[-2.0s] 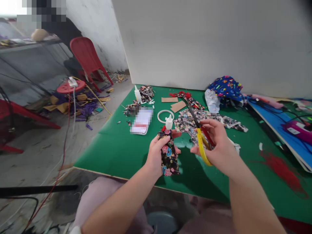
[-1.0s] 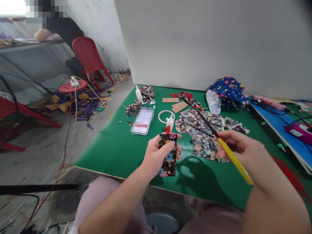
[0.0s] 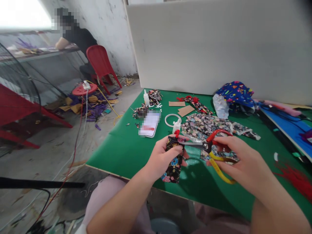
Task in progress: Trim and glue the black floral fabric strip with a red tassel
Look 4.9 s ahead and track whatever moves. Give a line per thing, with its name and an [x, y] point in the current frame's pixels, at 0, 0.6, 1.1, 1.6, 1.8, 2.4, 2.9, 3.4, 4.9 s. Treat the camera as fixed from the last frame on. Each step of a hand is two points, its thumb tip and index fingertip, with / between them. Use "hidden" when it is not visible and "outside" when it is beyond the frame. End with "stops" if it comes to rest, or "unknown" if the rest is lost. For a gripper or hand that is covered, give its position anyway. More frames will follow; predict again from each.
left hand: [184, 146]/[185, 142] [180, 146]/[182, 141] [185, 152]/[184, 150] [186, 152]/[185, 149] [185, 152]/[184, 149] [186, 151]/[184, 148] [187, 149]/[183, 148] [187, 149]/[184, 146] [185, 148]/[181, 148]
right hand: [212, 157]/[211, 141] [219, 157]/[217, 140] [217, 157]/[213, 143] [218, 156]/[215, 143] [217, 156]/[214, 142] [220, 152]/[216, 140] stops

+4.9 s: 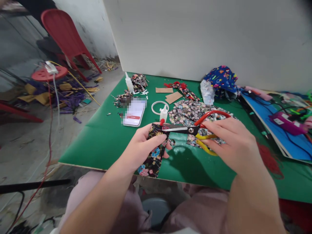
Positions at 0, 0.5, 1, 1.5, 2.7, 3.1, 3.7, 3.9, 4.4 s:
left hand: [169, 135]/[166, 135] [169, 135]/[166, 135] [169, 135]/[165, 136] [169, 136]/[166, 136] [169, 137]/[173, 127] [167, 138]/[170, 132] [170, 139]/[170, 137] stops

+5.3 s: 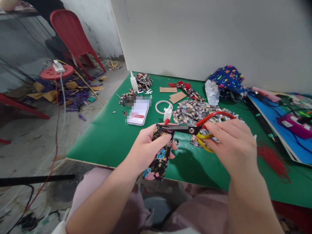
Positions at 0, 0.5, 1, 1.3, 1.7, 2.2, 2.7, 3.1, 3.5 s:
right hand: [203, 133]/[204, 126] [203, 134]/[203, 127] [201, 134]/[202, 127] [196, 139]/[203, 126] [198, 136]/[203, 127] [198, 137]/[200, 127] [199, 135]/[200, 129] stops

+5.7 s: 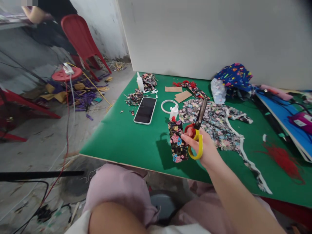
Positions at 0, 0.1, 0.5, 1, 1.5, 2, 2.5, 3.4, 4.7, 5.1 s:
black floral fabric strip with red tassel: [177, 141] [178, 141] [177, 142] [180, 136] [182, 128] [152, 119] [156, 119] [161, 120] stops
scissors with red and yellow handles: [197, 127] [197, 127] [196, 127] [203, 124] [223, 120] [213, 134] [206, 137] [205, 137] stops
right hand: [180, 136]/[189, 136] [180, 136]/[189, 136] [180, 136]/[189, 137] [186, 133]/[194, 135] [203, 129]/[208, 127] [208, 141]/[217, 132] [206, 142]/[215, 136] [207, 142]/[215, 137] [206, 141]/[218, 143] [207, 140]/[220, 146]

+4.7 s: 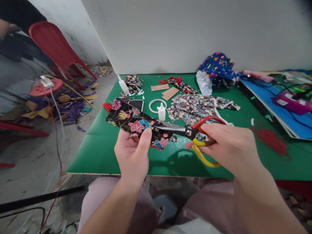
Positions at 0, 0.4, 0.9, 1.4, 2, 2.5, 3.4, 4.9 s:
left hand: [150, 128]/[142, 122] [150, 128]/[142, 122] [147, 128]/[137, 122] [150, 130]/[143, 126] [151, 129]/[143, 125] [152, 129]/[144, 125] [150, 129]/[142, 126] [155, 130]/[147, 127]
right hand: [192, 138]/[205, 138] [193, 137]/[207, 141] [185, 152]/[198, 128] [194, 137]/[200, 131] [192, 138]/[202, 132] [193, 137]/[204, 136] [183, 155]/[198, 130] [191, 138]/[197, 133]

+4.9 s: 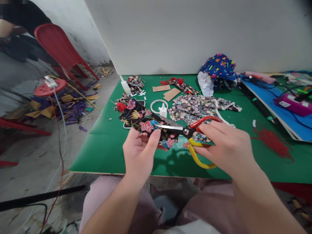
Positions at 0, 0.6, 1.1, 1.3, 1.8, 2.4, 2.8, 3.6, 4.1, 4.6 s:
black floral fabric strip with red tassel: [148, 125] [148, 125] [148, 124] [148, 124] [148, 124] [154, 127] [154, 127] [154, 127] [152, 140] [170, 127]
scissors with red and yellow handles: [187, 132] [187, 131] [187, 132] [188, 132] [193, 129] [187, 132] [187, 133] [186, 133] [215, 120] [201, 124]
left hand: [157, 131]/[149, 127] [157, 130]/[149, 128] [158, 130]/[150, 129] [159, 131]/[152, 131] [156, 130]/[151, 126] [163, 135]/[156, 138] [163, 135]/[157, 134] [162, 134]/[158, 130] [163, 134]/[167, 126] [157, 130]/[145, 110]
right hand: [192, 139]/[199, 133] [191, 138]/[201, 136] [191, 138]/[202, 138] [192, 138]/[204, 139] [184, 160]/[199, 133] [190, 143]/[195, 134] [189, 143]/[197, 135] [190, 144]/[197, 137] [199, 133]/[204, 130] [182, 142]/[193, 139]

